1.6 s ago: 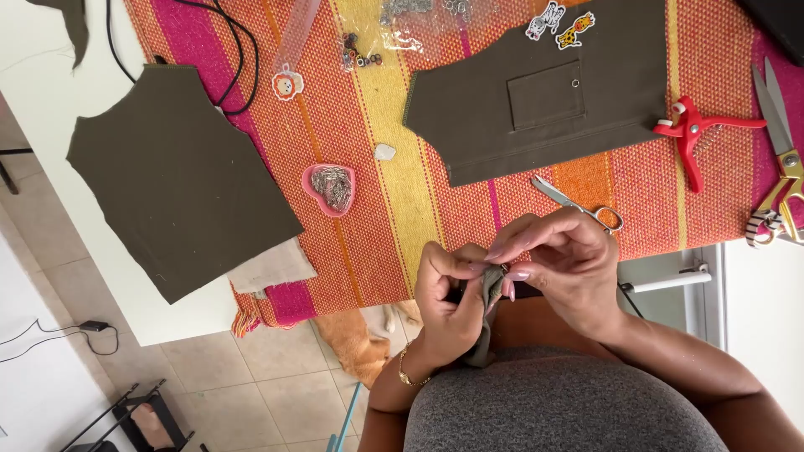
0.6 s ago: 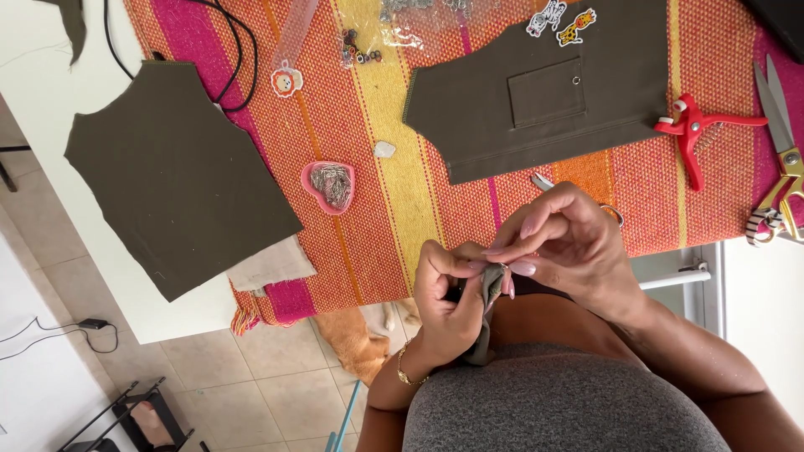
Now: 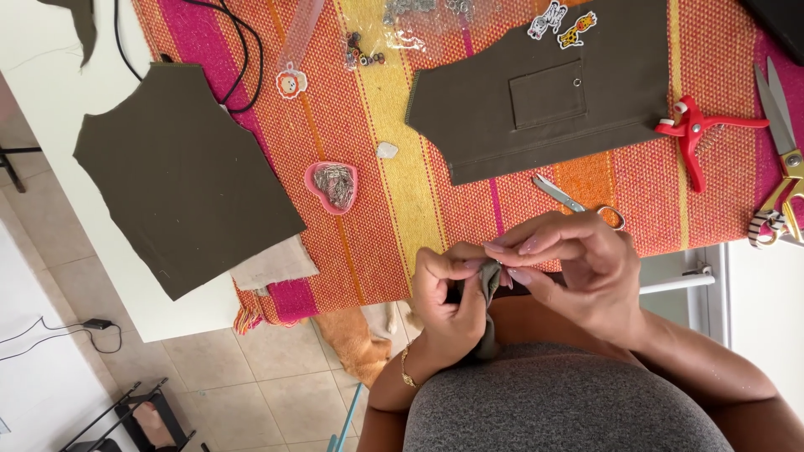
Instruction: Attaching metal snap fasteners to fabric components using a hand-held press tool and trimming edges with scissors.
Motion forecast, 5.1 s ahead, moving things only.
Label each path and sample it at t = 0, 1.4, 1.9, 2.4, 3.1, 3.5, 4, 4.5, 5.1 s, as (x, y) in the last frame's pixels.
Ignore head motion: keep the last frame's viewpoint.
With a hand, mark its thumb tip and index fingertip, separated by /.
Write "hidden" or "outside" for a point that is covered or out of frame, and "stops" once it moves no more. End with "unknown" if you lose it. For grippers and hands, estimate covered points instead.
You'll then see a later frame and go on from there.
olive fabric panel with a row of snaps: (485, 305) (485, 239) (510, 236) (513, 207) (495, 166) (475, 138) (481, 140) stops
red snap press pliers: (695, 131) (695, 131) (695, 131) (695, 131) (695, 131) (695, 131) (713, 144) (535, 220) (541, 212)
left hand: (482, 263)/(474, 273) (475, 261)/(470, 255) (447, 261)/(459, 257) (464, 256)/(466, 258) (448, 177)/(455, 170) (506, 199)/(512, 195) (502, 203)/(513, 196) stops
right hand: (509, 280)/(525, 256) (522, 280)/(526, 204) (502, 293)/(517, 213) (485, 267)/(498, 263) (532, 134)/(529, 149) (635, 166)/(632, 163) (688, 179)/(685, 157) (536, 239)/(521, 249) (541, 235)/(554, 252)

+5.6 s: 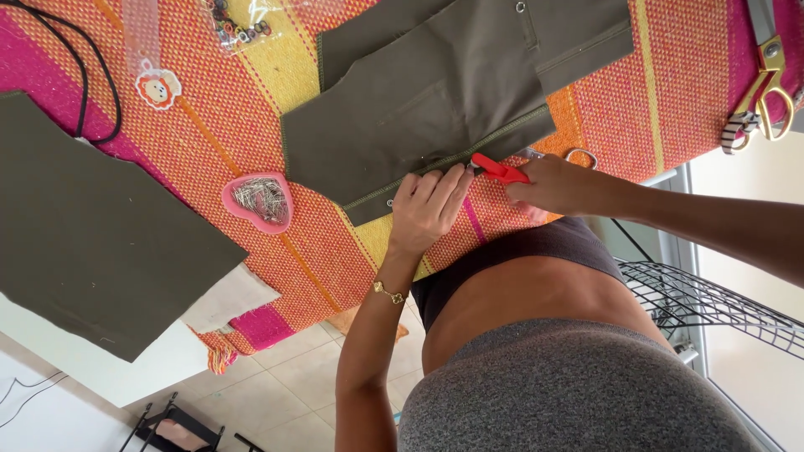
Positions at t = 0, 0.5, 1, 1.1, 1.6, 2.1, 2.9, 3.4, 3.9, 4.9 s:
left hand: (458, 184)/(470, 168) (459, 181)/(472, 170) (484, 218)/(474, 202) (492, 226)/(476, 191) (462, 179)/(458, 176) stops
right hand: (507, 190)/(527, 202) (505, 191)/(529, 198) (510, 189)/(526, 185) (511, 192)/(529, 184) (519, 194)/(536, 197) (513, 203)/(519, 212) (513, 199)/(517, 209) (502, 192)/(532, 203) (490, 199)/(516, 220) (501, 200)/(535, 213)

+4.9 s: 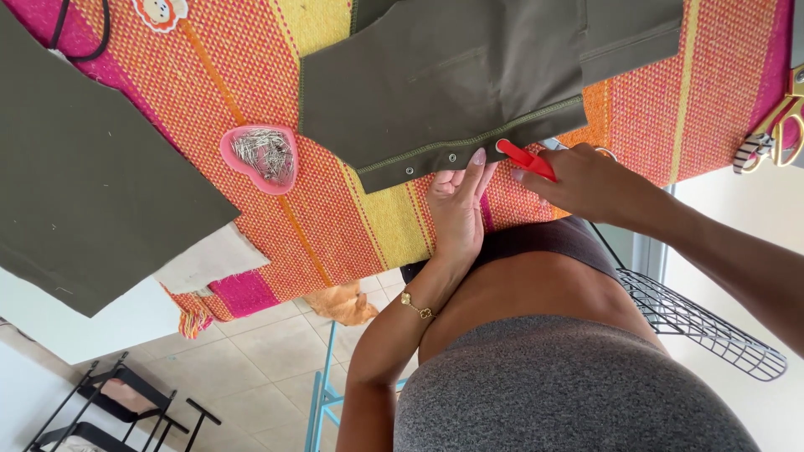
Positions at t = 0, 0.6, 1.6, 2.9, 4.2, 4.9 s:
red snap press pliers: (529, 162) (528, 164) (522, 158) (660, 65) stops
left hand: (480, 162)/(473, 155) (508, 158)/(499, 157) (504, 139)/(503, 141) (486, 149)/(486, 152) (482, 186)/(443, 141) (472, 194)/(446, 144)
right hand: (522, 182)/(552, 200) (511, 181)/(535, 183) (504, 166)/(534, 174) (581, 94)/(601, 70) (574, 77)/(597, 80) (507, 165)/(500, 128)

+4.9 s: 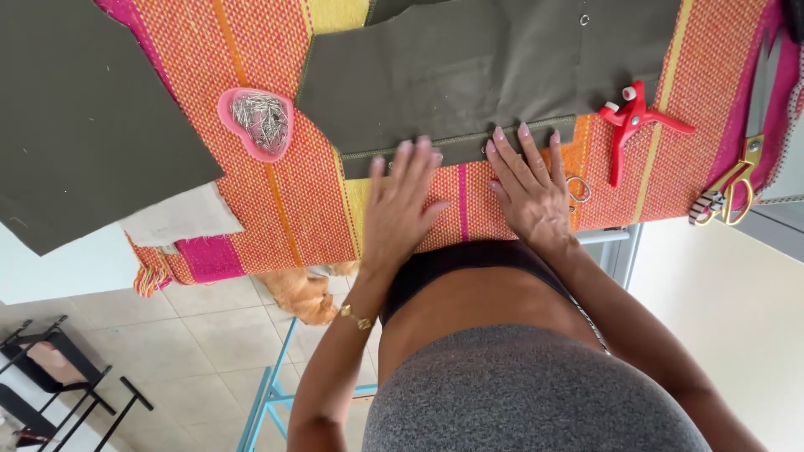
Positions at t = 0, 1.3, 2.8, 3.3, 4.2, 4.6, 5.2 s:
olive fabric panel with a row of snaps: (440, 88) (447, 86) (424, 116) (407, 132) (414, 136) (407, 148) (407, 152)
red snap press pliers: (634, 119) (634, 119) (634, 119) (596, 151) (507, 159) (507, 155) (519, 131)
left hand: (452, 202)/(436, 150) (350, 216)/(340, 200) (484, 251)/(487, 214) (465, 262)/(458, 227) (455, 195)/(465, 175) (444, 208)/(451, 187) (460, 206)/(493, 188)
right hand: (488, 180)/(487, 145) (562, 137)/(573, 133) (600, 174)/(661, 112) (601, 188)/(586, 168) (505, 202)/(508, 205) (492, 202)/(521, 201) (510, 163)/(534, 160)

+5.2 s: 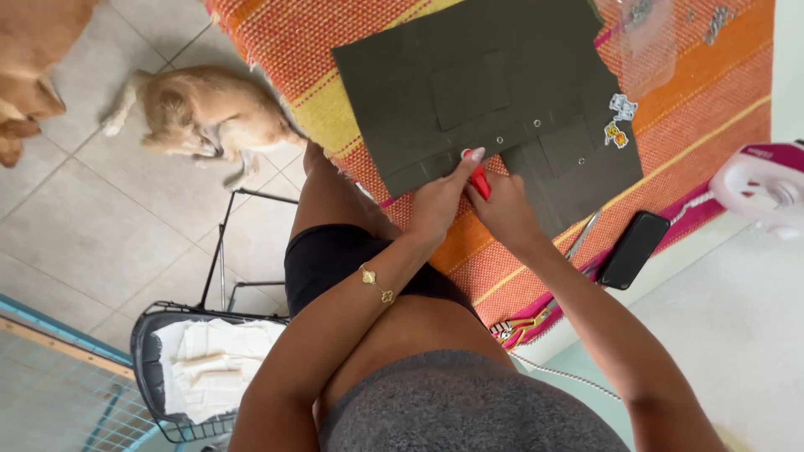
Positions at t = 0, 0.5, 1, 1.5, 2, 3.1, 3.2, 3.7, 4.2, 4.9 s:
olive fabric panel with a row of snaps: (459, 85) (468, 84) (460, 90) (460, 94) (460, 99) (457, 101) (455, 106) (463, 100) (463, 100) (469, 94)
red snap press pliers: (479, 180) (480, 176) (488, 176) (470, 173) (467, 175) (466, 178) (458, 185) (494, 208) (505, 250) (472, 216)
left hand: (491, 153)/(475, 181) (494, 167)/(486, 165) (461, 155)/(459, 150) (476, 150)/(458, 145) (480, 163)/(464, 159) (474, 171)/(459, 167) (476, 155)/(450, 143) (423, 247)/(415, 236) (297, 260)/(305, 263) (405, 178)/(395, 152)
right hand: (467, 187)/(478, 203) (465, 184)/(473, 208) (470, 181)/(473, 210) (466, 188)/(475, 202) (464, 182)/(473, 197) (462, 184)/(470, 193) (458, 193)/(469, 196) (480, 226)/(473, 212) (493, 257)/(489, 234) (469, 231)/(449, 223)

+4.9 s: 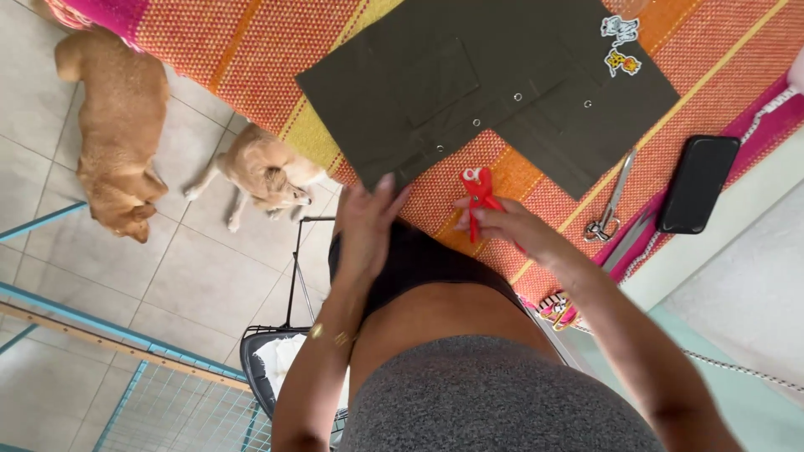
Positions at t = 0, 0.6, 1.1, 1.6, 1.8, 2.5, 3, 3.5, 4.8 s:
olive fabric panel with a row of snaps: (421, 82) (426, 72) (439, 68) (457, 72) (462, 72) (431, 87) (408, 100) (406, 105) (415, 105)
red snap press pliers: (481, 195) (461, 169) (455, 160) (452, 169) (449, 170) (466, 165) (464, 172) (465, 167) (475, 162)
left hand: (392, 178)/(381, 155) (404, 161)/(397, 133) (407, 163)/(401, 138) (477, 137)/(467, 129) (481, 130)/(463, 126) (430, 127)/(453, 128) (466, 142)/(460, 142) (436, 136)/(458, 132) (442, 139)/(466, 144)
right hand: (472, 212)/(457, 208) (445, 185)/(452, 213) (443, 173)/(454, 200) (444, 173)/(451, 192) (444, 173)/(453, 191) (446, 176)/(460, 205) (455, 171)/(467, 189) (452, 174)/(469, 202) (458, 167)/(460, 198)

